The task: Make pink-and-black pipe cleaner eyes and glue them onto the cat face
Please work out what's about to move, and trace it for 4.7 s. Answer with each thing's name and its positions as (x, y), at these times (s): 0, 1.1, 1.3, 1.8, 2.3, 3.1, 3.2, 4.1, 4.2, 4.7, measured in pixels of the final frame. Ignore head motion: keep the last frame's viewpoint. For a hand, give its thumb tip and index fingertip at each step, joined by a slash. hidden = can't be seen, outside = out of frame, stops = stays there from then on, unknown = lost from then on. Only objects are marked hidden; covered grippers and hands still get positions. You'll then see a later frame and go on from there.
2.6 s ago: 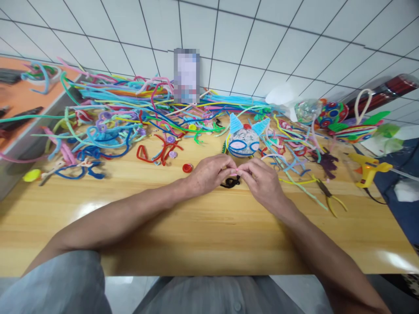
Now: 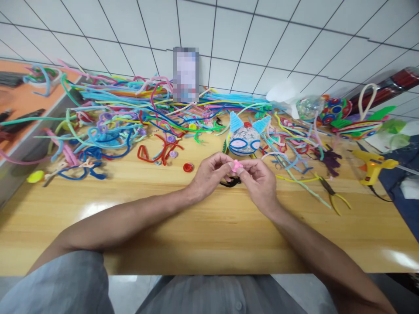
left hand: (239, 163)/(233, 166) (240, 166)/(235, 170) (239, 164)/(236, 168) (243, 167)/(236, 171) (242, 170)/(237, 171) (242, 171)/(236, 172) (243, 171)/(237, 168) (241, 171)/(234, 172) (242, 171)/(234, 172) (244, 170)/(237, 172)

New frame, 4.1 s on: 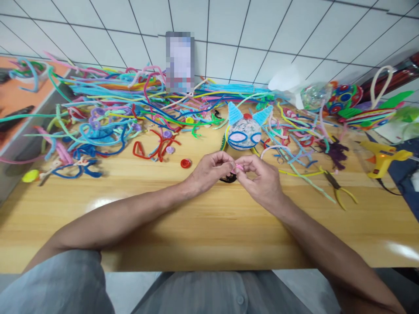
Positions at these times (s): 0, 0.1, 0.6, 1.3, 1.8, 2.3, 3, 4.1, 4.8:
left hand: (240, 166)/(232, 167) (241, 166)/(233, 167) (243, 165)/(236, 167) (237, 154)/(233, 157) (242, 157)/(233, 162) (241, 159)/(233, 164) (241, 161)/(235, 166) (244, 166)/(235, 170) (239, 166)/(234, 171)
right hand: (237, 168)/(235, 167) (237, 169)/(235, 167) (236, 164)/(238, 164) (237, 160)/(236, 162) (235, 164)/(235, 163) (237, 165)/(238, 153) (236, 165)/(232, 156) (239, 167)/(235, 172) (240, 163)/(241, 172)

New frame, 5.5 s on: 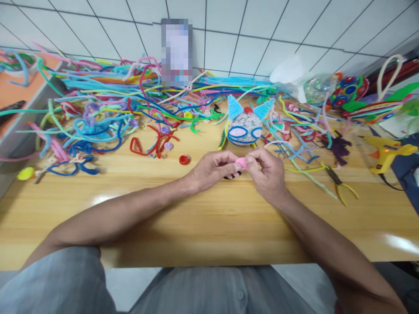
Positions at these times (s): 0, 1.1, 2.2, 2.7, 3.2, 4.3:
left hand: (247, 167)/(241, 169) (249, 168)/(242, 169) (238, 155)/(234, 159) (242, 166)/(236, 168) (245, 170)/(238, 172) (248, 170)/(238, 174)
right hand: (247, 157)/(248, 167) (248, 155)/(247, 164) (247, 152)/(244, 149) (240, 167)/(236, 164) (243, 169)/(239, 167) (241, 171)/(234, 162)

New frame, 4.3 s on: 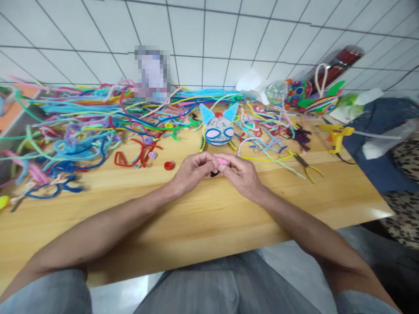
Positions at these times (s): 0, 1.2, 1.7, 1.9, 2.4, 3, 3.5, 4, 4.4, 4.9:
pink pipe cleaner coil: (221, 161) (204, 160) (202, 160) (203, 159) (205, 163) (209, 167) stops
yellow hot glue gun: (336, 133) (336, 133) (336, 130) (317, 133) (253, 143) (246, 153) stops
left hand: (223, 163)/(217, 169) (204, 160)/(201, 164) (203, 158)/(202, 166) (202, 157)/(202, 164) (205, 160)/(205, 167) (209, 166)/(207, 172) (210, 168)/(208, 173) stops
right hand: (219, 166)/(213, 159) (340, 147)/(352, 144) (322, 120)/(326, 133) unknown

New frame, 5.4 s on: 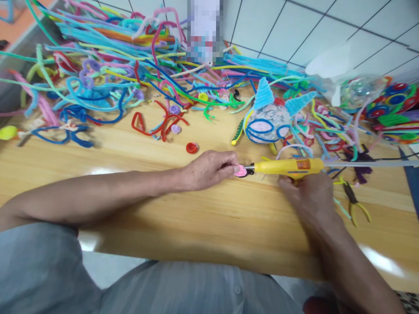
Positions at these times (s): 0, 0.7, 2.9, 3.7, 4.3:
yellow hot glue gun: (291, 167) (295, 167) outside stops
left hand: (240, 171)/(234, 175) (241, 171)/(234, 174) (247, 165)/(238, 171) stops
right hand: (284, 175)/(286, 178) (286, 176)/(291, 180) (352, 197)/(349, 198) (245, 169)/(245, 181) (246, 171)/(245, 182)

